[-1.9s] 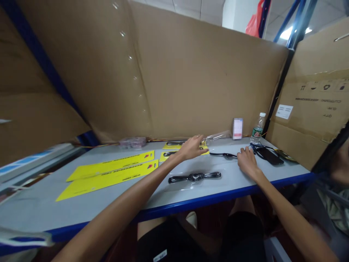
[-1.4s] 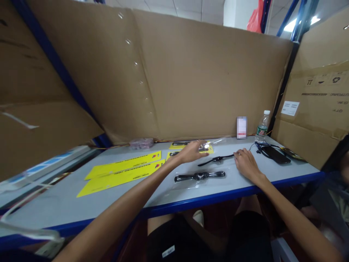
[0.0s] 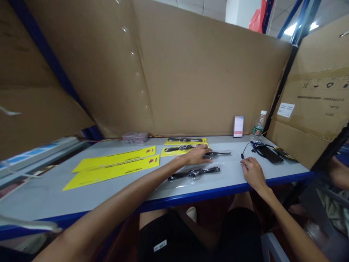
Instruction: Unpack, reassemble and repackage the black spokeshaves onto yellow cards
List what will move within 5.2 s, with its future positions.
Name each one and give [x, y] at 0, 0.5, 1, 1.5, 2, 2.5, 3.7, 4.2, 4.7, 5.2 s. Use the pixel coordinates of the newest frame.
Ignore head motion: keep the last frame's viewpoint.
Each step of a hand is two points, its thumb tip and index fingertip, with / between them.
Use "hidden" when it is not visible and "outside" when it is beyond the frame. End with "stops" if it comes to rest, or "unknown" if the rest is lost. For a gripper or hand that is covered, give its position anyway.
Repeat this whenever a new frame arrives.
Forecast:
black spokeshave: [214, 154] [213, 155] [212, 155] [212, 155] [211, 155] [212, 155] [221, 152] [221, 150] [224, 155] [214, 160]
clear plastic blister cover: [215, 154] [213, 156] [212, 156] [212, 155] [211, 154] [207, 142] [210, 137] stops
left hand: [211, 161]/[211, 151] [205, 163]/[204, 155] [205, 162]/[203, 154] [204, 162]/[204, 153] [204, 160]/[202, 154] [201, 153]/[199, 146] [199, 151]/[197, 143] stops
right hand: [244, 163]/[239, 163] [228, 164]/[225, 154] [226, 161]/[222, 153] [225, 162]/[222, 153] [229, 152]/[227, 148] [229, 157]/[226, 155] [227, 161]/[227, 160] [232, 159]/[231, 159] [235, 154]/[239, 158] [224, 156]/[226, 154]

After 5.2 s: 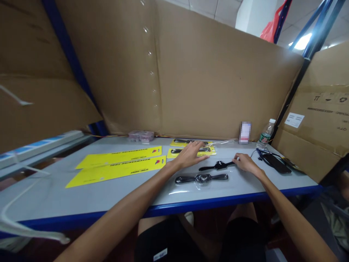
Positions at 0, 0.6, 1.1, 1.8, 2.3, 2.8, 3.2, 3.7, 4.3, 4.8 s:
black spokeshave: [220, 166] [228, 160] [226, 158] [227, 158] [216, 165] [217, 164] stops
clear plastic blister cover: [218, 143] [218, 139] [218, 142] [218, 142] [215, 147] [217, 163] stops
left hand: [208, 156]/[206, 148] [208, 151]/[204, 145] [208, 154]/[205, 147] [207, 153]/[204, 147] [208, 157]/[206, 149] [210, 172]/[207, 164] [210, 171]/[208, 163] [208, 168]/[209, 160] [208, 162]/[209, 155] [196, 209]/[199, 177]
right hand: [231, 162]/[232, 160] [234, 167]/[235, 167] [237, 159]/[238, 154] [237, 165]/[236, 163] [235, 163]/[230, 163] [240, 159]/[235, 153] [227, 168]/[225, 160] [226, 167]/[226, 156] [231, 160]/[231, 151] [221, 203]/[215, 183]

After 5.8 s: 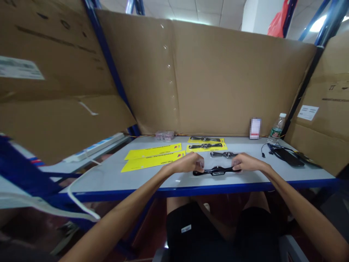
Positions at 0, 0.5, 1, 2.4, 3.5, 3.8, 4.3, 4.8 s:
black spokeshave: [218, 171] [216, 163] [209, 227] [197, 237] [198, 233] [200, 230] [189, 239] [162, 240]
clear plastic blister cover: [218, 171] [216, 163] [210, 225] [202, 233] [201, 229] [202, 226] [192, 233] [166, 235]
left hand: [203, 169]/[202, 169] [200, 155]/[201, 153] [200, 196]/[208, 196] [190, 213]/[191, 200] [181, 212]/[195, 200] [185, 209]/[198, 203] [180, 219]/[189, 208] [140, 220]/[165, 208]
right hand: [234, 169]/[234, 170] [231, 171]/[231, 171] [220, 258]/[222, 257] outside [208, 256]/[213, 261] [215, 246]/[214, 244] [200, 170]/[206, 178] [177, 175]/[180, 166]

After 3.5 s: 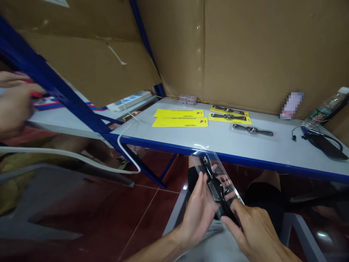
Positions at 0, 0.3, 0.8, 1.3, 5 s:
black spokeshave: [217, 191] [219, 190] [207, 192] [185, 187] [231, 143]
clear plastic blister cover: [220, 188] [222, 187] [209, 189] [187, 184] [231, 142]
left hand: [204, 171]/[216, 165] [207, 170]/[220, 168] [203, 176]/[210, 170] [171, 168]/[190, 165] [218, 131]/[231, 128]
right hand: [228, 211]/[230, 215] [237, 207]/[233, 204] [225, 140]/[228, 148] [200, 140]/[203, 133] unknown

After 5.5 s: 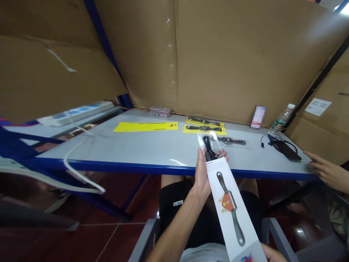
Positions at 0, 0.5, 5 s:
black spokeshave: [210, 151] [207, 150] [204, 124]
clear plastic blister cover: [210, 149] [207, 148] [204, 124]
left hand: [202, 148]/[212, 145] [198, 147]/[212, 149] [167, 126]/[167, 120]

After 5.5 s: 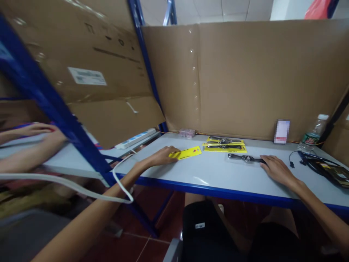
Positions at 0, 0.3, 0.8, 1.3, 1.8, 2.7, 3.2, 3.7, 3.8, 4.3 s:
black spokeshave: [246, 159] [250, 163] [253, 168] [253, 167] [253, 167] [253, 168] [252, 174] [250, 174] stops
clear plastic blister cover: [246, 159] [250, 164] [253, 169] [253, 169] [253, 169] [254, 171] [253, 178] [252, 179] [252, 179] [251, 175]
yellow backing card: [177, 155] [183, 165] [204, 168] [207, 171] [246, 251] outside outside outside outside outside
left hand: [179, 160]/[181, 153] [188, 172]/[192, 164] [210, 182]/[214, 166] [207, 195]/[211, 171] [239, 258]/[260, 260] [261, 204]/[271, 177] [260, 202]/[266, 185] stops
right hand: [262, 163]/[260, 157] [265, 175]/[264, 167] [265, 208]/[263, 182] [282, 254]/[270, 229] outside outside unknown

